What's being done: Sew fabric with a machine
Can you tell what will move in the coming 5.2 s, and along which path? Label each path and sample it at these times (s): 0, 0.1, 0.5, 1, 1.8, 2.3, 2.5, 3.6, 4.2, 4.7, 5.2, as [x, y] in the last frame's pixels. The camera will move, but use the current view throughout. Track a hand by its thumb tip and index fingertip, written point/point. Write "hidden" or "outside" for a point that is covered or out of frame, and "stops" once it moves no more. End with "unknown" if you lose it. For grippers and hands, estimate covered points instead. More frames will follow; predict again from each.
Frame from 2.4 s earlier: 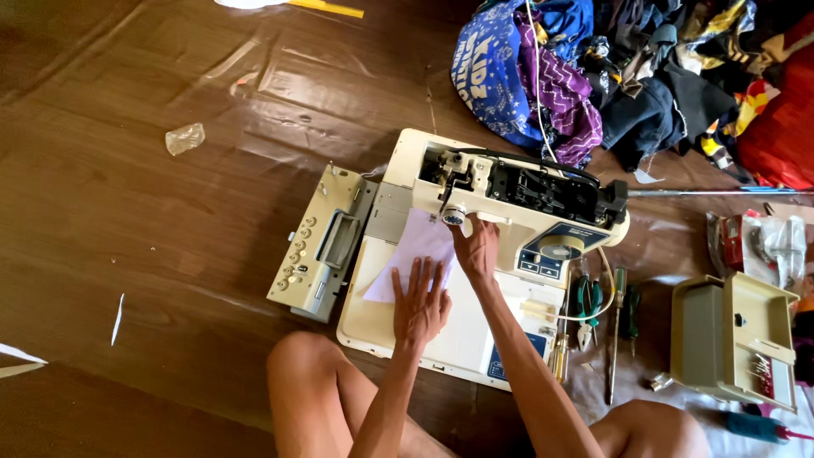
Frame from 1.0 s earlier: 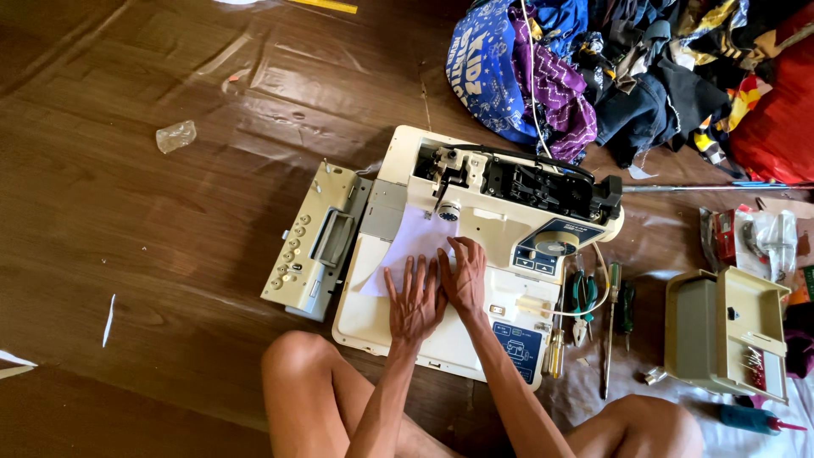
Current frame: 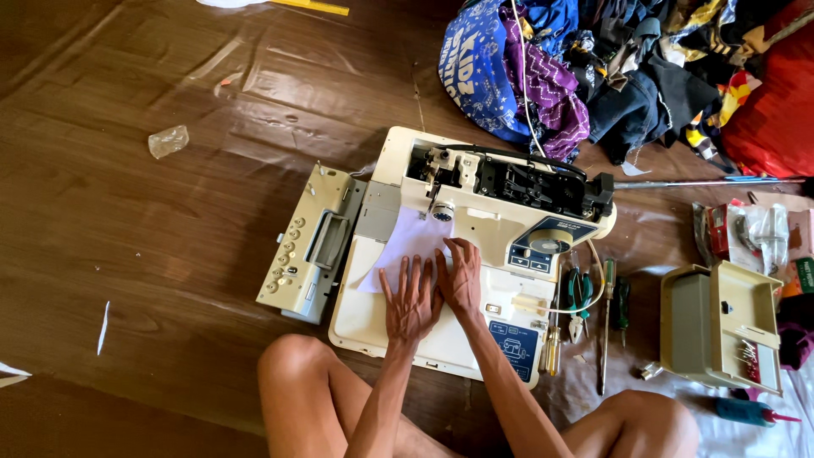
pale lavender fabric scrap: [407, 247] [408, 247] [410, 247] [412, 245] [414, 239] [415, 236] [416, 235] [416, 233] [417, 232] [416, 230] [409, 229]
left hand: [438, 290]/[430, 261] [439, 289]/[430, 262] [435, 290]/[430, 261] [436, 289]/[430, 260] [437, 290]/[431, 258] [436, 290]/[433, 257] [437, 290]/[433, 258] [436, 290]/[434, 257] [436, 290]/[435, 257] [416, 282]/[413, 253] [414, 283]/[409, 252]
right hand: [439, 252]/[444, 241] [445, 256]/[449, 244] [527, 265]/[536, 263] [527, 255]/[529, 260] [525, 254]/[528, 258] [523, 252]/[524, 256] [523, 253]/[525, 257] stops

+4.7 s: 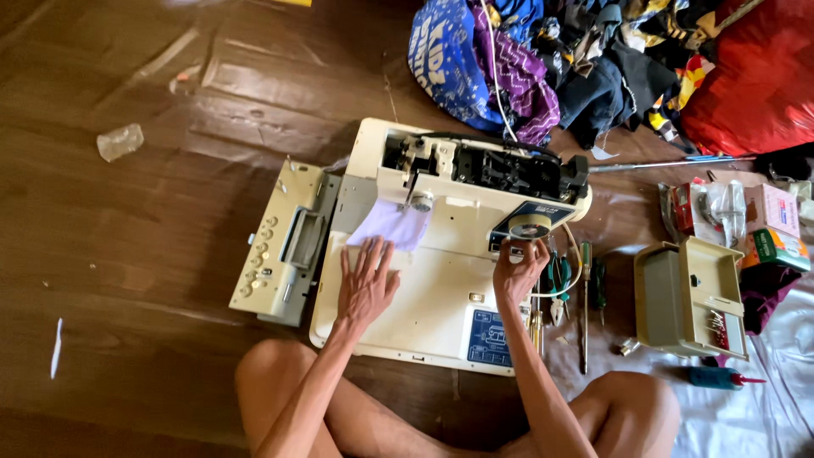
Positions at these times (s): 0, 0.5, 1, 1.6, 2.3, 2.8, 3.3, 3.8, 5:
left hand: [397, 274]/[393, 245] [395, 275]/[388, 244] [408, 275]/[395, 242] [414, 271]/[402, 240] [422, 265]/[407, 233] stops
right hand: [505, 240]/[508, 244] [506, 239]/[510, 242] [507, 239]/[511, 241] [505, 237]/[508, 239] [502, 238]/[511, 241] [502, 241]/[510, 241] [503, 244]/[517, 245] [471, 244]/[475, 241] [477, 268]/[499, 251]

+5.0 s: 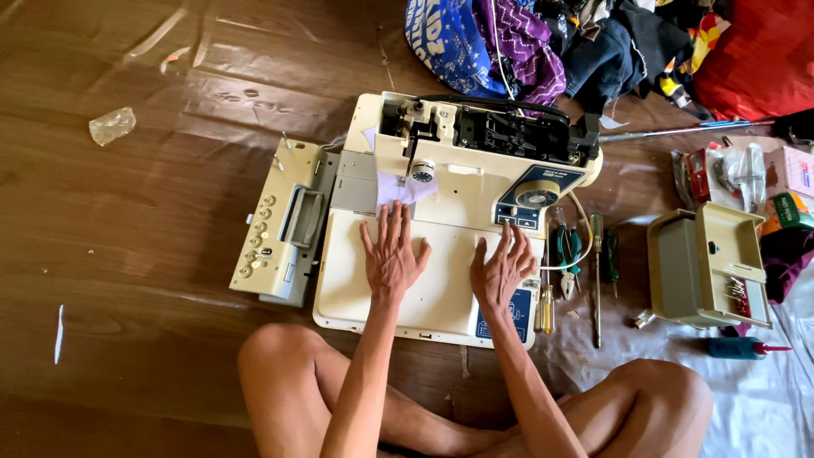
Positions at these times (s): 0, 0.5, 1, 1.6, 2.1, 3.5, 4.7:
right hand: [484, 242]/[505, 223] [483, 239]/[510, 219] [484, 240]/[513, 218] [485, 242]/[506, 220] [485, 243]/[518, 223] [494, 238]/[510, 222] [428, 196]/[448, 175]

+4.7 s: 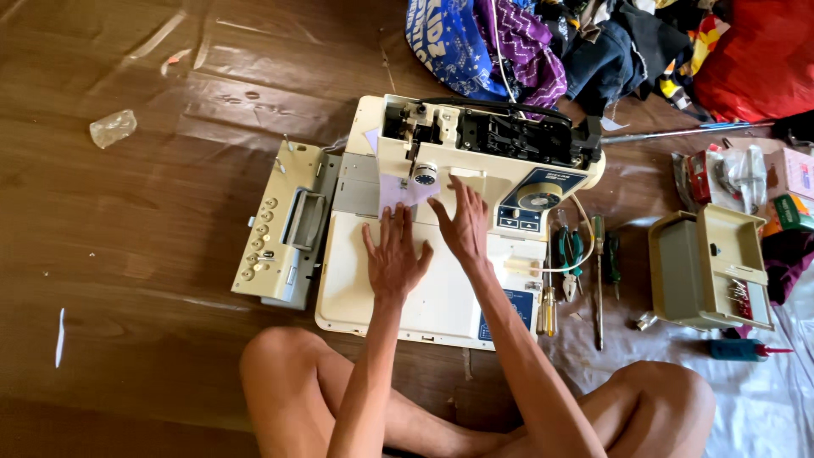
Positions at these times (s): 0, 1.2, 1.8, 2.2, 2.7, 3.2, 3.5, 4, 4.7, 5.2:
pale lavender fabric scrap: [404, 188] [395, 187] [392, 180] [390, 184] [366, 158] stops
left hand: [426, 245]/[409, 210] [426, 245]/[408, 210] [400, 230]/[406, 200] [377, 191]/[383, 164] [384, 198]/[383, 179] [384, 197]/[381, 177] [382, 197]/[380, 176] [382, 197]/[379, 176] [381, 197]/[376, 176] [381, 196]/[373, 171]
right hand: [429, 198]/[449, 177] [423, 193]/[436, 186] [419, 217]/[413, 200] [408, 216]/[404, 206] [407, 217]/[403, 207] [414, 216]/[409, 206] [415, 212]/[412, 203] [416, 189]/[438, 175] [430, 184]/[440, 174] [463, 173]/[449, 176]

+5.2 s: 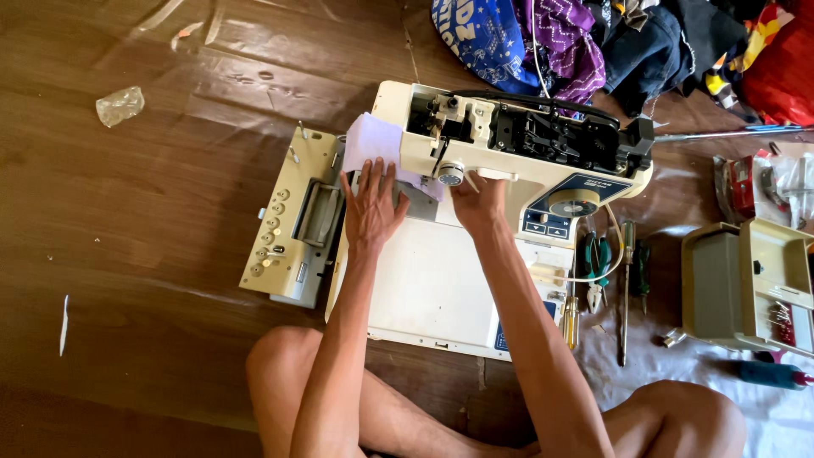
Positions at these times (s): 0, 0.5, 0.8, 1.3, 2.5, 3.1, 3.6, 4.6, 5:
pale lavender fabric scrap: [383, 153] [378, 203] [407, 217] stops
left hand: [401, 194]/[393, 166] [427, 226]/[406, 214] [451, 251]/[436, 227] [433, 254]/[426, 224] [432, 253]/[427, 225] [432, 253]/[427, 225] [433, 253]/[426, 225] [428, 258]/[427, 233] [428, 257]/[426, 233]
right hand: [488, 170]/[472, 172] [477, 171]/[484, 153] [478, 163]/[486, 162] [544, 217]/[593, 230] [558, 196]/[597, 202] [551, 199]/[600, 198] [550, 202]/[605, 198] [451, 181]/[465, 178] [445, 195]/[454, 194]

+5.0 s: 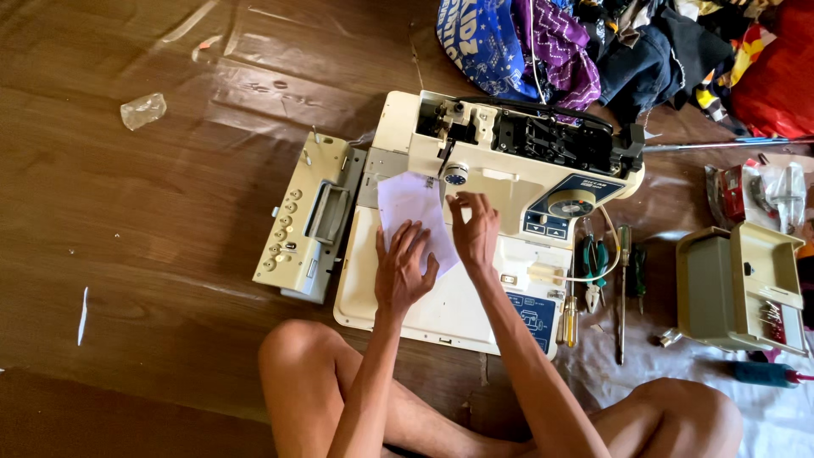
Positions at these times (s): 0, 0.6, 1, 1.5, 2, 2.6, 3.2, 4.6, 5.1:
right hand: [447, 198]/[455, 197] [436, 233]/[436, 235] [437, 232]/[437, 235] [438, 233]/[436, 232] [438, 233]/[436, 232] [439, 233]/[436, 231] [439, 234]/[437, 230] [440, 233]/[437, 230] [438, 241]/[437, 232]

